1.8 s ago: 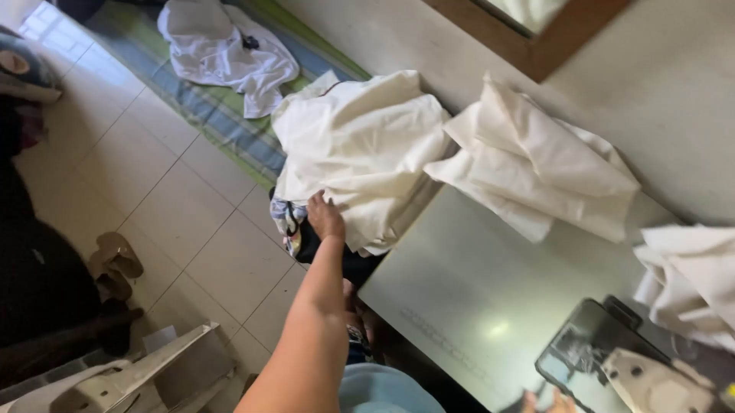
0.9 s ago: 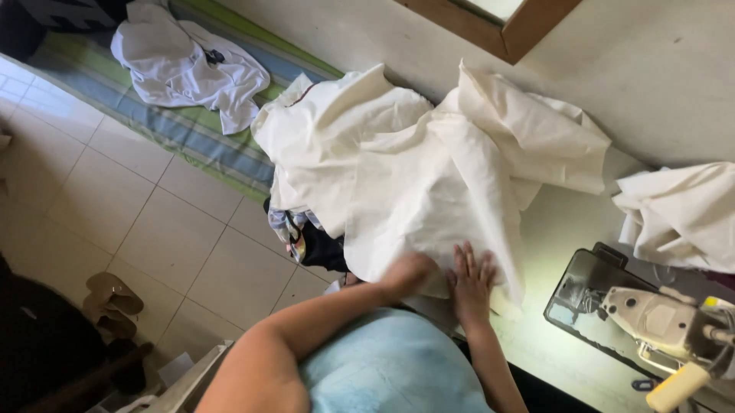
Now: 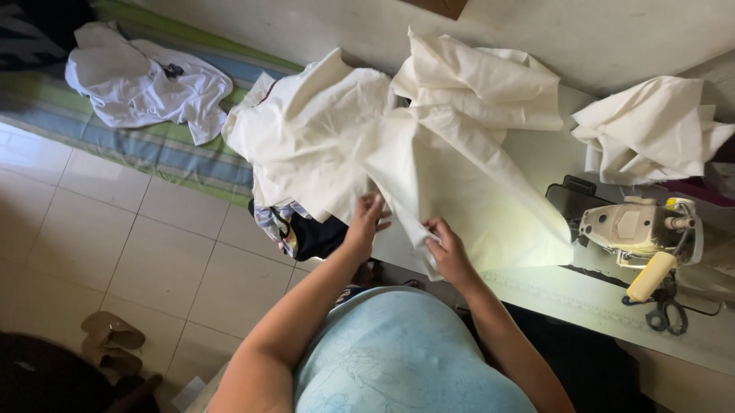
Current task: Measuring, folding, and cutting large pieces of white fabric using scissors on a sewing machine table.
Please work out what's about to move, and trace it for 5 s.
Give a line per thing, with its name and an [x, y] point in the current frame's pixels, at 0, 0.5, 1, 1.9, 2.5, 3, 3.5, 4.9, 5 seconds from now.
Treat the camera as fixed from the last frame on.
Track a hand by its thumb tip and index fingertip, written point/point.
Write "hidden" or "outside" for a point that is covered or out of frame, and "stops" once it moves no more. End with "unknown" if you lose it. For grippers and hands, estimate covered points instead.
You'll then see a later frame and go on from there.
large white fabric piece: [465, 195] [483, 209] [489, 217] [499, 220] [498, 224] [460, 239] [513, 190] [455, 227] [456, 218]
left hand: [380, 193]/[376, 195] [399, 206]/[409, 183] [424, 234]/[413, 229] [425, 206]/[399, 189] [419, 228]/[407, 205] [472, 200]/[496, 176] [307, 41]/[338, 21] [392, 158]/[384, 164] [405, 139]/[396, 143]
right hand: [426, 242]/[420, 230] [431, 222]/[426, 225] [443, 223]/[440, 228] [475, 202]/[474, 199] [440, 203]/[439, 188] [468, 202]/[503, 152] outside [543, 287]/[538, 282] [539, 275]/[538, 266]

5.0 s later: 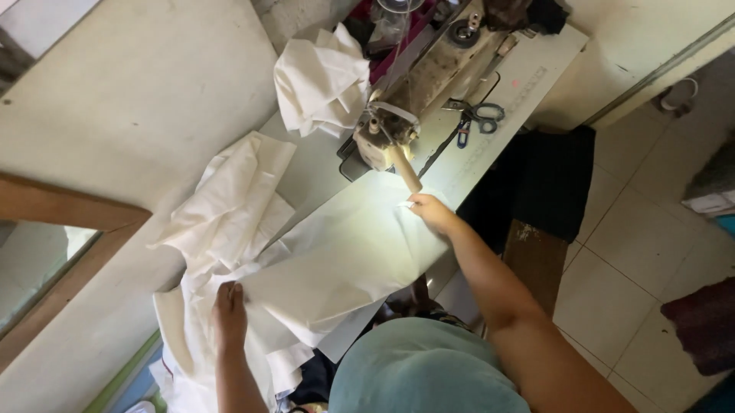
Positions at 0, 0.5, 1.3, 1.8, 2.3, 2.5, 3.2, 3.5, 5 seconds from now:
large white fabric piece: [339, 258] [358, 244] [364, 245] [363, 247] [361, 251] [359, 250] [360, 247] [359, 249] [371, 245]
left hand: [239, 290]/[242, 298] [273, 258]/[276, 259] [289, 272]/[277, 268] [278, 268]/[269, 278] [276, 283]/[261, 286] [279, 272]/[269, 279] [279, 272]/[272, 280] [279, 263]/[269, 281] [304, 295]/[285, 287]
right hand: [417, 205]/[411, 200] [441, 154]/[439, 158] [434, 150]/[435, 149] [425, 141]/[432, 147] [423, 146]/[420, 145] [426, 144]/[427, 145] [429, 144]/[434, 149] [429, 141]/[436, 148] [429, 175]/[427, 153]

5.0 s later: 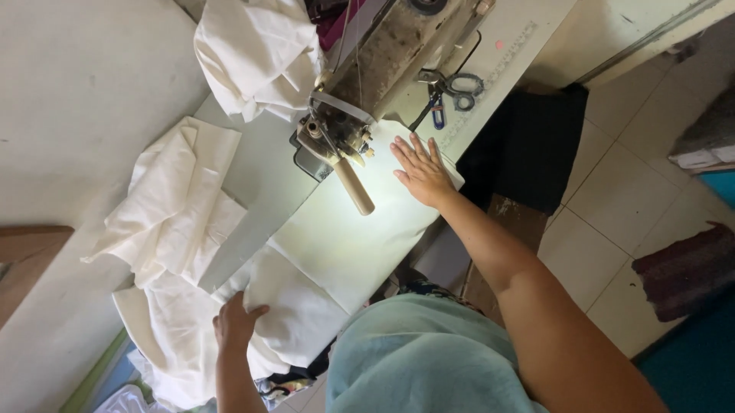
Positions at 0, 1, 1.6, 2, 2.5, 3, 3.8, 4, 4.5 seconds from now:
large white fabric piece: [333, 250] [332, 259] [333, 259] [332, 256] [331, 255] [334, 256] [314, 237] [309, 237] [315, 241]
left hand: [264, 304]/[245, 294] [258, 294]/[242, 295] [244, 278]/[236, 278] [250, 279]/[241, 282] [244, 279]/[241, 286] [253, 268]/[243, 276] [297, 257]/[286, 235] [299, 247]/[289, 226] [297, 290]/[280, 271]
right hand: [394, 173]/[392, 144] [396, 163]/[396, 143] [396, 147]/[396, 140] [393, 146]/[384, 136] [389, 137]/[392, 138] [373, 194]/[364, 172] [388, 203]/[381, 183] [345, 217]/[337, 197] [329, 245]/[316, 225]

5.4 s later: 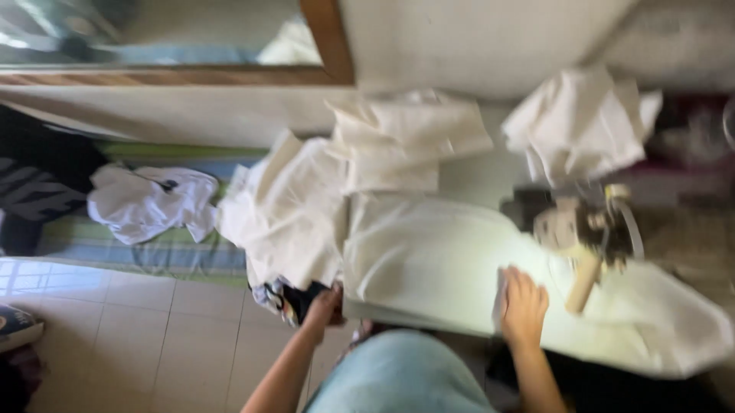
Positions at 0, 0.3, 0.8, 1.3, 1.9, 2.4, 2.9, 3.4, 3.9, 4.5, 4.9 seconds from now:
large white fabric piece: [494, 281] [483, 265] [484, 264] [492, 277] [486, 275] [490, 271] [481, 272] [417, 257] [414, 250] [436, 255] [433, 256]
left hand: [336, 287]/[338, 293] [346, 301]/[340, 297] [329, 281]/[328, 280] [421, 249]/[423, 230] [351, 220]/[350, 212] [366, 211]/[358, 204] [356, 282]/[340, 273] [262, 233]/[252, 232] [329, 226]/[328, 220] [413, 354]/[435, 323] [413, 358]/[432, 335]
right hand: [507, 289]/[508, 270] [490, 283]/[495, 262] [490, 282]/[496, 261] [491, 286]/[495, 265] [491, 286]/[496, 264] [492, 284]/[496, 262] [486, 284]/[489, 262] [450, 290]/[458, 267] [445, 263]/[436, 255] [453, 284]/[457, 274] [456, 306]/[465, 309]

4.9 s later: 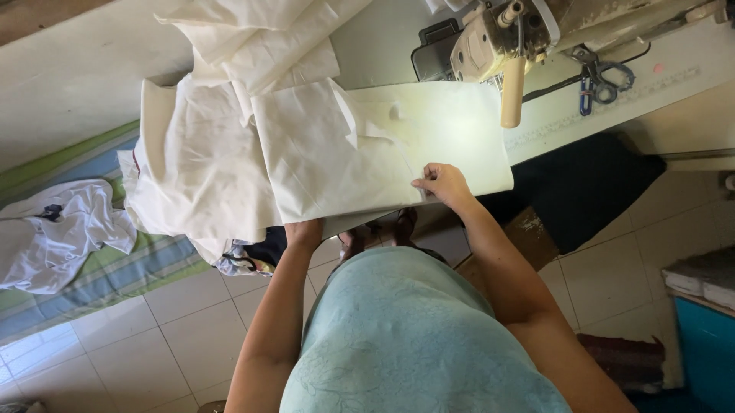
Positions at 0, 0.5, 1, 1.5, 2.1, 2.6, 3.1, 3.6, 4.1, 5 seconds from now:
left hand: [395, 250]/[402, 221] [388, 248]/[392, 228] [362, 242]/[359, 228] [303, 214]/[305, 192] [307, 215]/[305, 193] [309, 207]/[292, 213] [298, 206]/[291, 214] [304, 207]/[295, 216] [301, 207]/[294, 217] [333, 194]/[325, 173]
right hand: [414, 184]/[423, 183] [423, 167]/[436, 163] [426, 167]/[443, 165] [425, 169]/[442, 166] [424, 159]/[437, 153] [423, 159]/[436, 154] [420, 159]/[435, 157] [420, 160]/[434, 157] [421, 160]/[435, 157] [325, 196]/[315, 170]

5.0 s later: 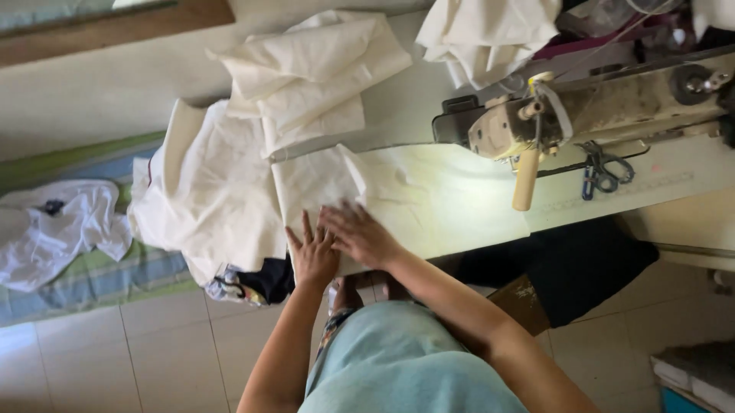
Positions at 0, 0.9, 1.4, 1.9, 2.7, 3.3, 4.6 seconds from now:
large white fabric piece: [390, 206] [396, 209] [401, 207] [401, 207] [378, 204] [376, 205] [368, 215]
large black-handled scissors: hidden [620, 166] [620, 159] [601, 234] [435, 294] [427, 294] [414, 241]
left hand: [340, 235]/[335, 213] [376, 219]/[378, 198] [398, 221]/[401, 196] [397, 214]/[400, 189] [419, 254]/[412, 209] [417, 258]/[410, 209] [412, 269]/[403, 217]
right hand: [333, 236]/[329, 210] [593, 197]/[604, 179] [619, 185]/[617, 171] [575, 258]/[585, 258] [429, 324]/[434, 330] [418, 324]/[431, 330] [412, 253]/[423, 269]

